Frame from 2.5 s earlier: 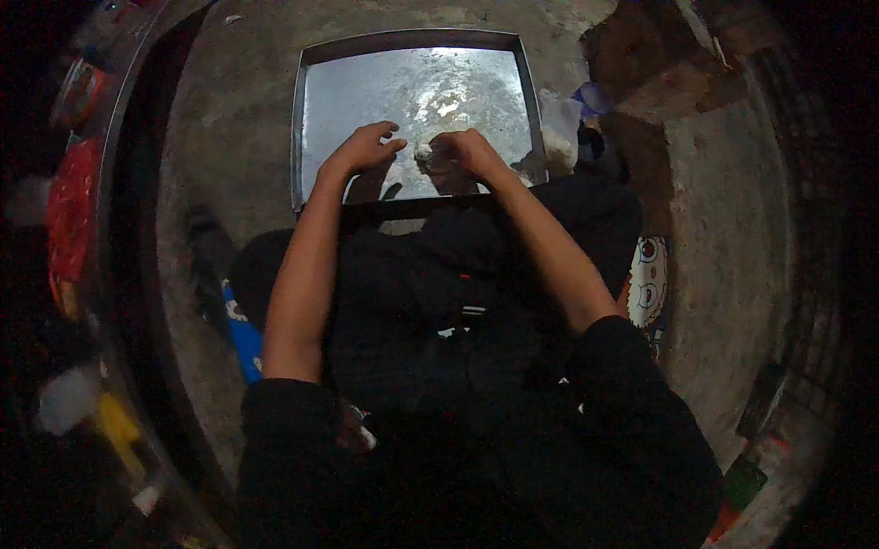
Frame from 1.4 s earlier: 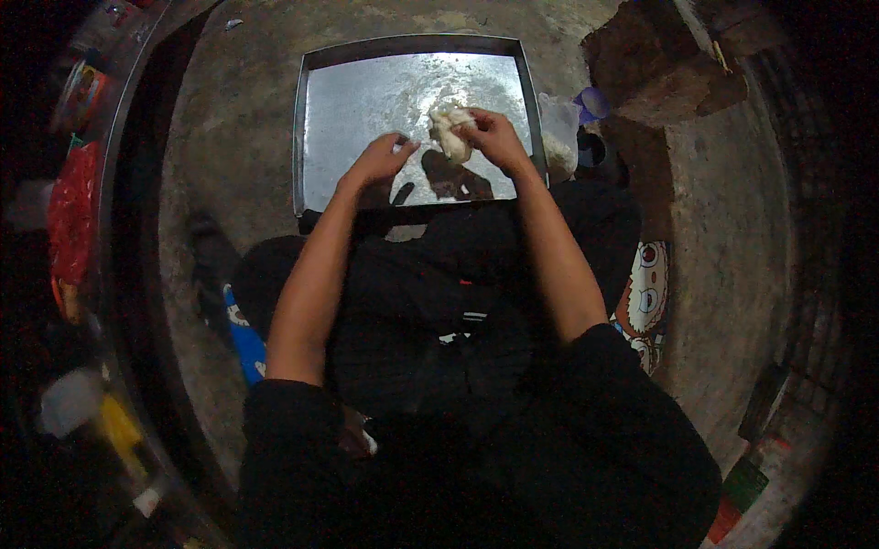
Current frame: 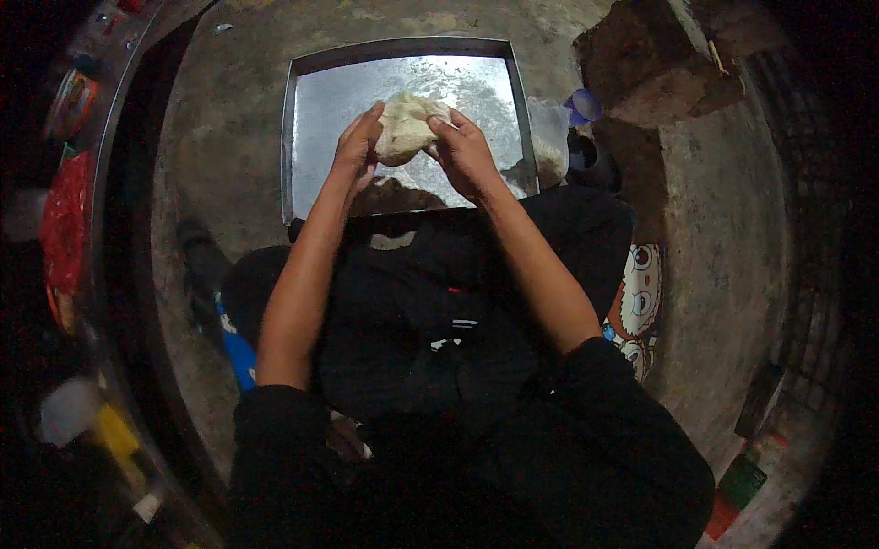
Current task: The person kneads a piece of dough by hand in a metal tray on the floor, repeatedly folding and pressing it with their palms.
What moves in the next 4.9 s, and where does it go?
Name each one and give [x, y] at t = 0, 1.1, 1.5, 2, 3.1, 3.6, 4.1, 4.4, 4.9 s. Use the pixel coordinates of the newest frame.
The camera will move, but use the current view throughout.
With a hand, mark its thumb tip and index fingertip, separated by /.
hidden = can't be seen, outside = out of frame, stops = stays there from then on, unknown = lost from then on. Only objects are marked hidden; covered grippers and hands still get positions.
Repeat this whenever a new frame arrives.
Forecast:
pale lump of dough: [407, 128] [382, 126] [421, 104] [406, 143] [416, 174] [430, 174] [427, 175] [404, 142] [408, 156]
left hand: [378, 105]/[391, 110] [350, 93]/[392, 104] [392, 92]/[389, 85] [378, 222]/[372, 204] [370, 220]/[368, 196] [373, 216]/[369, 193] [369, 211]/[368, 193] [370, 207]/[370, 197] [358, 212]/[362, 211]
right hand: [436, 120]/[436, 111] [408, 141]/[403, 104] [442, 102]/[417, 95] [406, 144]/[397, 123] [437, 187]/[412, 193] [449, 202]/[428, 199] [433, 188]/[412, 174] [406, 146]/[397, 126] [418, 173]/[400, 169]

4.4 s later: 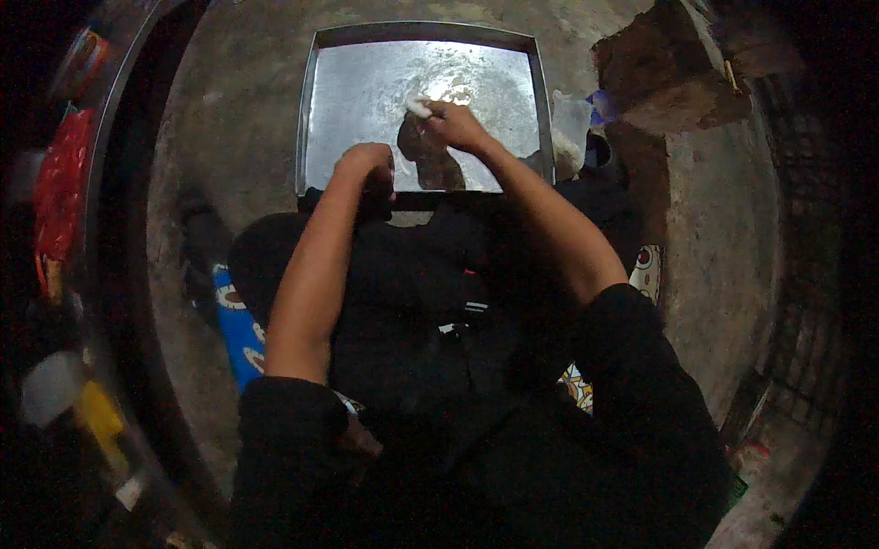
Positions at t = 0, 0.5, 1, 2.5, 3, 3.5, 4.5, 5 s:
pale lump of dough: [420, 125] [423, 139] [430, 160] [442, 125] [442, 120] [431, 144] [426, 138] [420, 107]
left hand: [382, 187]/[381, 178] [369, 191]/[373, 191] [375, 190]/[376, 189] [423, 78]/[425, 105] [399, 64]/[399, 107] [386, 64]/[433, 93] [400, 88]/[423, 110] [378, 86]/[395, 91]
right hand: [422, 128]/[414, 109] [432, 157]/[414, 152] [434, 179]/[419, 169] [464, 82]/[460, 117] [486, 81]/[471, 112] [466, 98]/[433, 123] [458, 82]/[468, 61] [469, 91]/[436, 103]

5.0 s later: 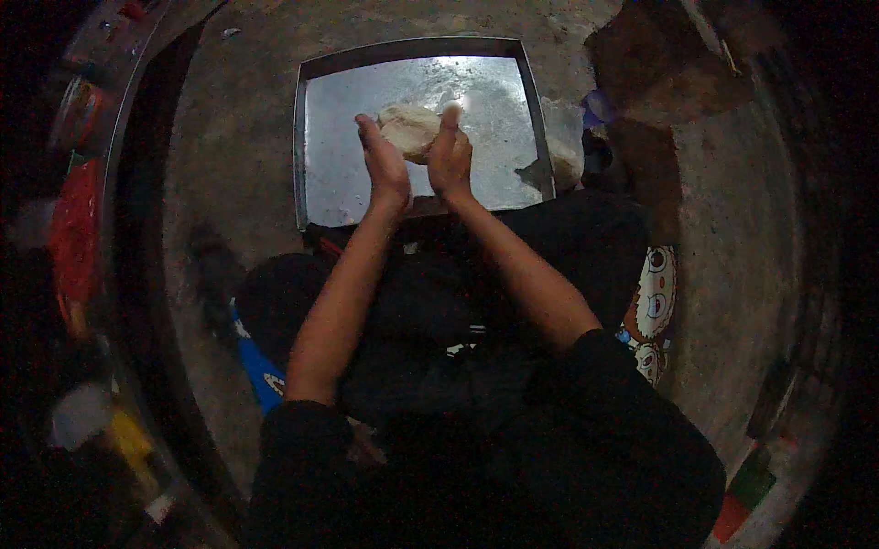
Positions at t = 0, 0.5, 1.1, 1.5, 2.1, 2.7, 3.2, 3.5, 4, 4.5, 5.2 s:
pale lump of dough: [409, 132] [412, 161] [412, 150] [444, 160] [400, 147] [446, 155] [440, 143] [445, 161] [450, 141] [430, 117] [409, 147]
left hand: [364, 116]/[385, 116] [390, 115]/[396, 146] [355, 105]/[377, 131] [413, 114]/[442, 91] [368, 108]/[397, 134] [435, 122]/[435, 146] [414, 111]/[411, 119] [424, 116]/[425, 144] [433, 115]/[429, 132] [373, 103]/[382, 102] [363, 99]/[400, 107]
right hand: [454, 112]/[426, 125] [416, 143]/[419, 128] [452, 114]/[446, 119] [499, 100]/[479, 73] [439, 127]/[427, 117] [459, 100]/[451, 135] [458, 83]/[460, 114] [444, 96]/[446, 124] [460, 70]/[463, 95] [492, 47]/[475, 85] [456, 125]/[444, 78]

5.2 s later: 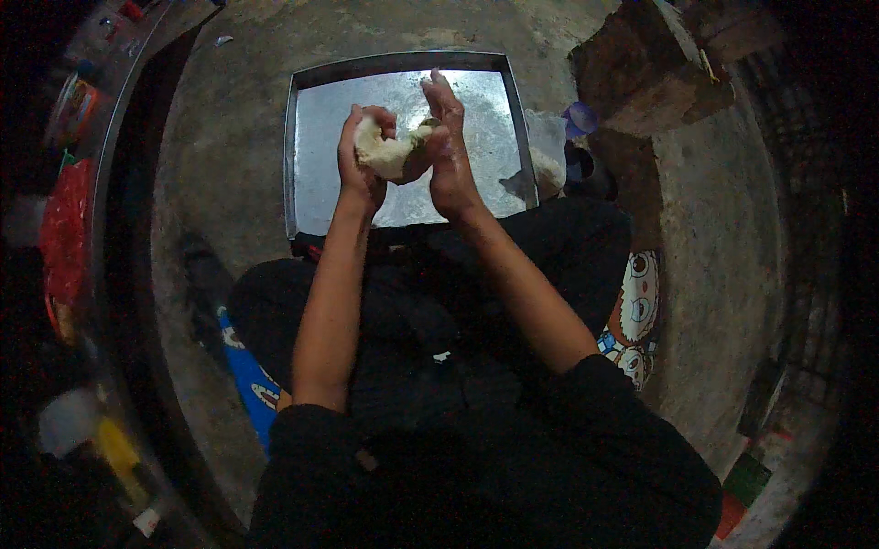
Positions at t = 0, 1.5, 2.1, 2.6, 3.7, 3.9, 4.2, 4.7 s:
pale lump of dough: [396, 154] [421, 153] [392, 178] [391, 140] [398, 137] [419, 148] [422, 143] [421, 134]
left hand: [352, 108]/[386, 117] [413, 127]/[409, 138] [347, 120]/[373, 151] [347, 124]/[385, 145] [323, 118]/[376, 123] [365, 119]/[400, 134] [369, 117]/[397, 130] [384, 122]/[409, 126]
right hand: [442, 130]/[429, 87] [430, 114]/[426, 146] [407, 138]/[405, 164] [426, 116]/[397, 144] [444, 114]/[433, 124] [444, 108]/[439, 111] [456, 105]/[449, 111] [438, 85]/[433, 93]

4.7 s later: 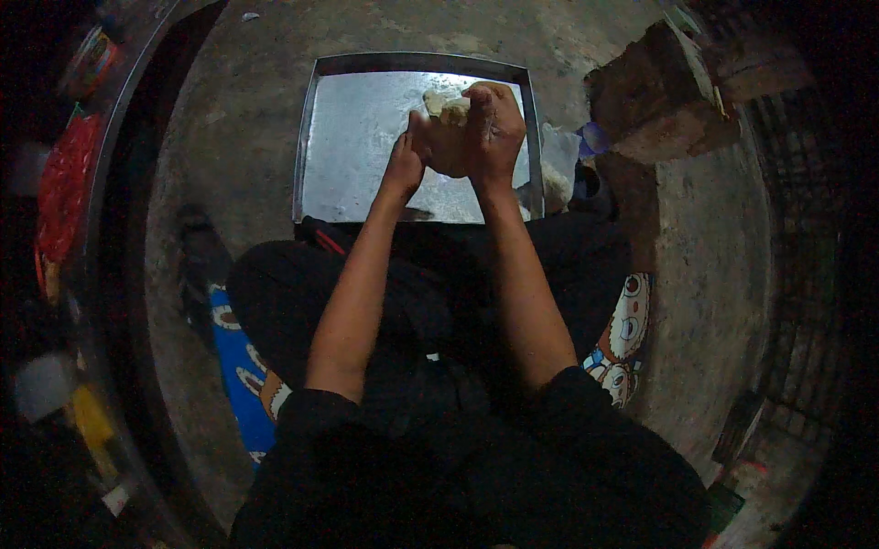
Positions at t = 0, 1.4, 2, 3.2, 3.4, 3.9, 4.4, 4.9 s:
pale lump of dough: [446, 135] [434, 137] [423, 144] [454, 162] [469, 161] [431, 146] [453, 104] [388, 139]
left hand: [410, 117]/[431, 125] [397, 104]/[409, 111] [382, 109]/[403, 122] [434, 119]/[436, 149] [454, 125]/[450, 153] [396, 114]/[418, 142] [421, 110]/[415, 109] [348, 103]/[383, 128]
right hand: [477, 89]/[466, 96] [474, 112]/[463, 113] [439, 112]/[442, 124] [468, 106]/[464, 129] [483, 101]/[481, 128] [512, 140]/[465, 137] [494, 62]/[463, 88] [395, 120]/[403, 135]

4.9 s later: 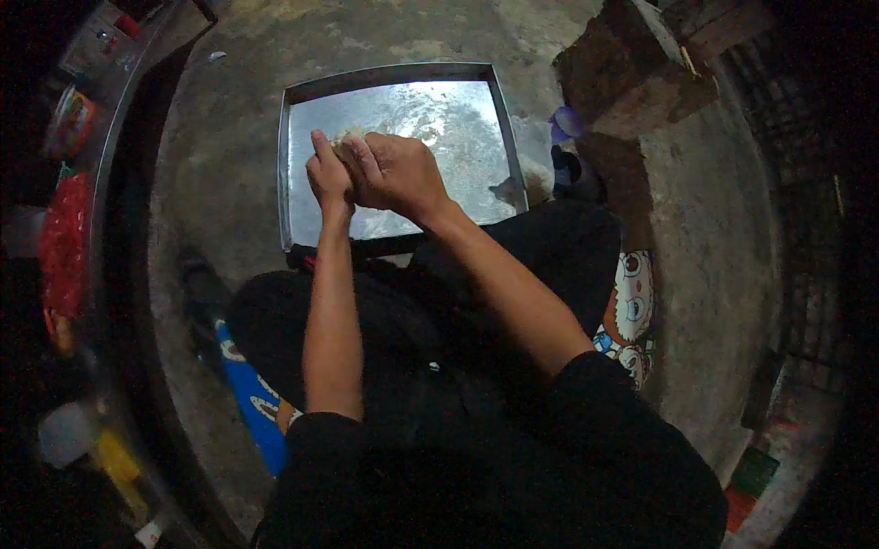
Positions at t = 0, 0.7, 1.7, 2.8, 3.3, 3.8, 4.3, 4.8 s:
pale lump of dough: [354, 162] [408, 165] [401, 171] stops
left hand: [313, 132]/[353, 151] [408, 142]/[404, 144] [410, 212]/[401, 181] [437, 203]/[405, 165] [399, 176]/[388, 165] [399, 177]/[390, 176] [393, 173]/[384, 173] [385, 190]/[353, 163]
right hand: [354, 144]/[367, 156] [410, 116]/[406, 124] [412, 214]/[406, 186] [561, 97]/[582, 94] [548, 108]/[567, 122] [531, 122]/[557, 124] [575, 82]/[577, 92] [390, 201]/[393, 164]

